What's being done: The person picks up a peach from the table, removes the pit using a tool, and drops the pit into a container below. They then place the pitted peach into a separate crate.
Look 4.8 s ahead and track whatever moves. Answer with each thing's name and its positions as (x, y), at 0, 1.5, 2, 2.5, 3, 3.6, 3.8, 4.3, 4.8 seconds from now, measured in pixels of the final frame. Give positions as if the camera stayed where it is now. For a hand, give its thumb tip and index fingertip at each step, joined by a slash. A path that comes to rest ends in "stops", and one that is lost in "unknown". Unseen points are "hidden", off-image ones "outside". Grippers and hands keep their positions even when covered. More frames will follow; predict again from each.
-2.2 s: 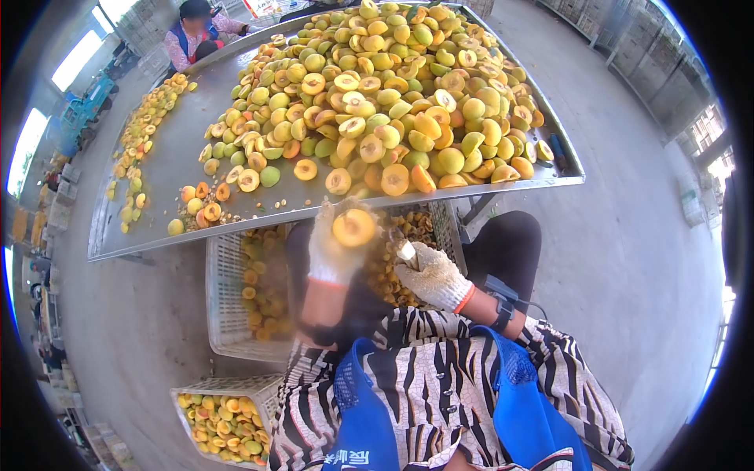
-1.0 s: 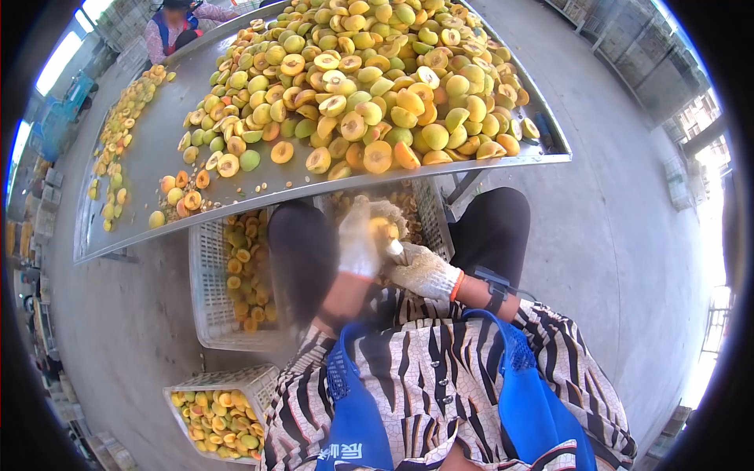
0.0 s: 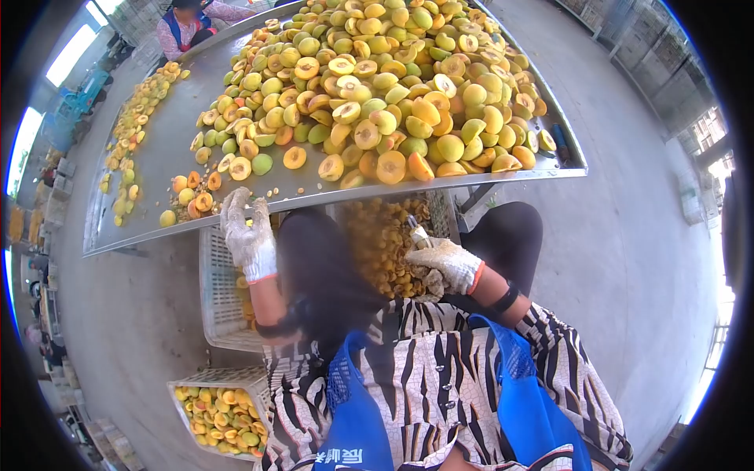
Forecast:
metal pitting tool: (418, 234) (409, 257) (412, 261) (407, 270) (404, 275) (408, 247) (407, 241) (418, 235) (422, 228)
yellow peach half: (331, 167) (391, 246) (397, 243) (401, 251) (404, 251) hidden hidden hidden hidden
green-yellow peach half: (351, 180) (351, 180) (351, 180) (351, 180) (351, 180) (351, 180) (351, 180) (345, 175) (400, 230)
left hand: (262, 203)/(247, 193) (370, 214)/(397, 221) (355, 219)/(397, 213) (393, 220)/(408, 229) (391, 226)/(404, 227) (255, 210)/(243, 204) (327, 183)/(312, 176) (340, 167)/(334, 165) (383, 223)/(392, 219)
right hand: (409, 254)/(414, 258) (417, 284)/(420, 271) (409, 288)/(404, 283) (397, 293)/(397, 286) (398, 299)/(397, 303) (403, 274)/(406, 273) (400, 263)/(400, 266) (413, 253)/(409, 257) (403, 246)/(411, 230)

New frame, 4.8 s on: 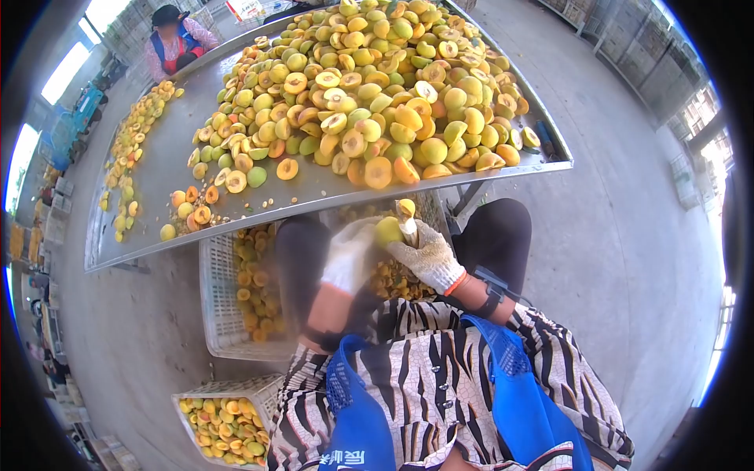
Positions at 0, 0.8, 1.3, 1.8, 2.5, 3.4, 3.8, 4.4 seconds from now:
metal pitting tool: (408, 226) (400, 247) (398, 260) (395, 260) (393, 253) (387, 265) (389, 264) (389, 258)
green-yellow peach half: (388, 231) (359, 250) (383, 263) (360, 252) (380, 247) (374, 252) (375, 250) (377, 241)
left hand: (370, 225)/(379, 221) (340, 224)/(360, 221) (387, 244)/(386, 231) (333, 226)/(361, 227) (357, 227)/(379, 223) (344, 226)/(368, 223) (345, 225)/(371, 225) (352, 213)/(376, 220)
right hand: (391, 244)/(398, 229) (393, 270)/(392, 270) (402, 271)/(408, 285) (389, 275)/(403, 266) (385, 265)/(389, 249) (384, 281)/(394, 270) (393, 280)/(396, 271) (382, 278)/(378, 271)

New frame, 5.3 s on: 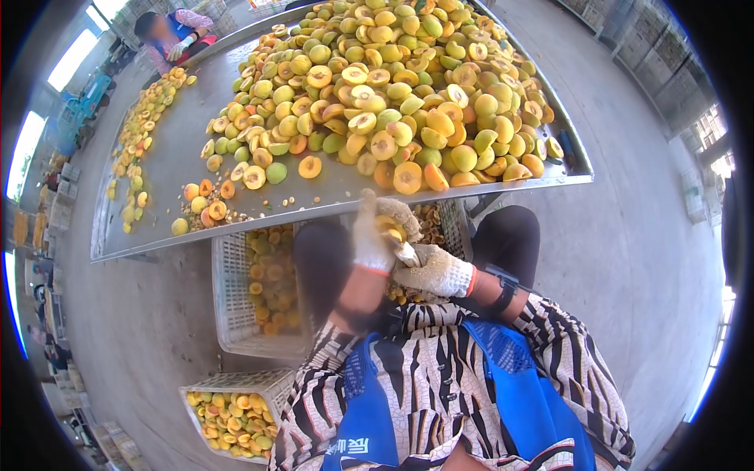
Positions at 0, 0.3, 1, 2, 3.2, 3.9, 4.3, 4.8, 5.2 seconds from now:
metal pitting tool: (405, 252) (403, 244) (425, 228) (406, 235) (426, 222) (445, 224) (420, 233) (406, 242) (414, 253)
green-yellow peach half: (389, 228) (339, 222) hidden hidden hidden hidden hidden hidden hidden
orange peach half: (310, 167) (310, 167) (316, 162) (390, 220) hidden hidden hidden hidden hidden
yellow peach half: (383, 145) (383, 145) (383, 145) (383, 145) (383, 145) (375, 174) (390, 217) (395, 224) (411, 233)
left hand: (366, 193)/(391, 202) (305, 197)/(334, 196) (321, 165)/(310, 155) (371, 194)/(391, 194) (296, 188)/(278, 175) (375, 162)/(380, 162) (368, 196)/(391, 192) (392, 214)/(395, 205) (399, 211)/(412, 217)
right hand: (395, 278)/(396, 274) (405, 261)/(409, 251) (415, 242)/(422, 240) (404, 250)/(408, 242) (422, 235)/(414, 233) (433, 238)/(432, 237) (408, 249)/(425, 242) (415, 262)/(417, 251) (413, 273)/(411, 260)

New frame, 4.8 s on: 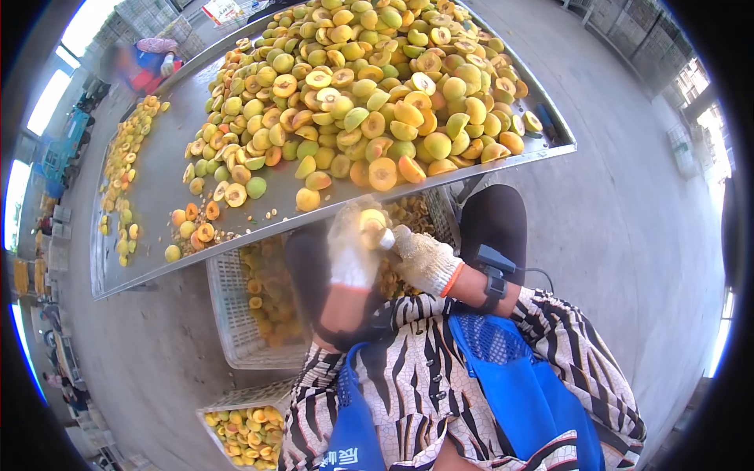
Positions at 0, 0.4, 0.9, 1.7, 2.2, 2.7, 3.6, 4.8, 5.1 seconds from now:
metal pitting tool: (386, 239) (397, 249) (403, 244) (391, 242) (399, 251) (395, 231) (377, 236) (385, 244) (390, 245)
yellow peach half: (372, 223) (392, 229) (395, 224) (359, 222) (328, 211) hidden hidden hidden hidden
yellow peach half: (307, 199) (307, 199) (307, 199) (307, 199) (307, 199) (307, 199) (357, 222) (375, 222) (372, 227)
left hand: (367, 214)/(370, 204) (375, 210)/(389, 213) (379, 199)/(395, 205) (335, 198)/(352, 197) (295, 192)/(315, 188) (294, 197)/(272, 189) (331, 206)/(351, 198) (354, 199)/(373, 202) (358, 202)/(381, 209)
right hand: (397, 258)/(399, 247) (399, 270)/(395, 257) (402, 267)/(400, 269) (391, 256)/(396, 247) (399, 267)/(405, 260) (390, 245)/(398, 239) (381, 252)/(383, 247) (377, 261)/(372, 252) (386, 266)/(386, 265)

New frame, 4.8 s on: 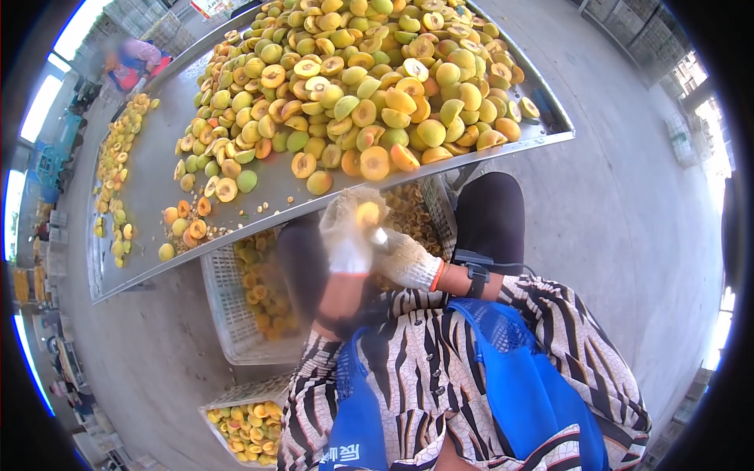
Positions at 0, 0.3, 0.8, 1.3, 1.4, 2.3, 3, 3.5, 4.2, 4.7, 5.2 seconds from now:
metal pitting tool: (378, 237) (383, 238) (359, 245) (347, 242) (353, 239) (380, 232) (372, 215) (374, 227) (385, 234) (386, 248) (389, 256)
yellow peach half: (368, 214) (364, 220) (350, 219) (318, 225) (328, 219) hidden hidden hidden hidden hidden hidden
yellow peach half: (303, 165) (303, 165) (303, 165) (303, 165) (303, 165) (303, 165) (334, 202) (358, 210) (374, 213) (376, 228) (381, 234)
left hand: (345, 191)/(364, 193) (349, 194)/(373, 201) (330, 198)/(339, 193) (293, 203)/(313, 198) (301, 197)/(324, 196) (292, 166)/(269, 160) (305, 185)/(327, 176) (333, 200)/(348, 190) (360, 204)/(368, 193) (354, 200)/(383, 209) (359, 207)/(384, 212)
right hand: (371, 254)/(365, 244) (379, 260)/(379, 258) (355, 269)/(354, 266) (347, 261)/(339, 248) (354, 258)/(348, 242) (377, 246)/(387, 238) (364, 236)/(375, 221) (372, 241)/(372, 232) (382, 256)/(375, 251) (382, 274)/(386, 275) (391, 267)/(394, 280)

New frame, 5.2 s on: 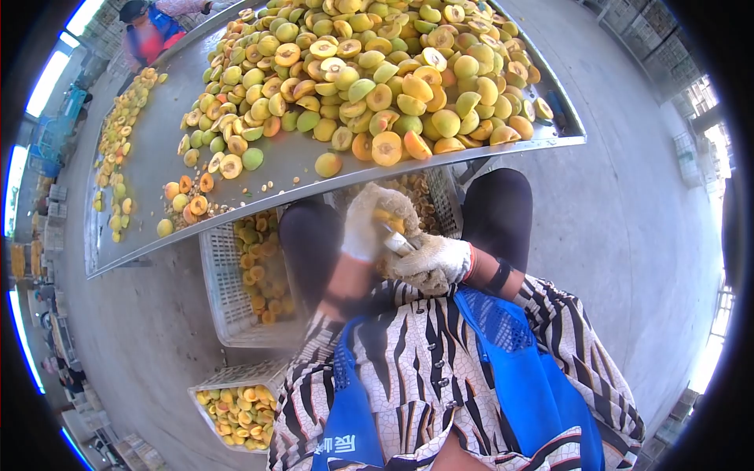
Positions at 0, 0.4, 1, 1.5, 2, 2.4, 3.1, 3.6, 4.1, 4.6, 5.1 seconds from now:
metal pitting tool: (397, 243) (404, 222) (422, 207) (382, 212) (392, 204) (392, 204) (389, 225) (392, 234) (393, 238) (383, 248) (397, 236)
yellow-orange peach half: (328, 165) (328, 165) (331, 153) (352, 202) (362, 215) (377, 206) (374, 211) (380, 215) (380, 217) (358, 213) hidden
left hand: (370, 190)/(395, 198) (276, 199)/(272, 192) (337, 143)/(334, 140) (322, 183)/(348, 177) (356, 201)/(367, 192) (362, 194)/(374, 185) (350, 193)/(371, 191) (368, 196)/(384, 199) (359, 193)/(386, 203) (336, 188)/(352, 194) (279, 172)/(261, 165)
right hand: (398, 255)/(400, 268) (400, 245)/(406, 251) (411, 228)/(406, 227) (383, 229)/(385, 224) (382, 220)/(385, 202) (383, 216)/(388, 204) (389, 240)/(387, 229) (397, 252)/(391, 238) (389, 264)/(393, 269) (382, 259)/(385, 254) (410, 246)/(408, 243)

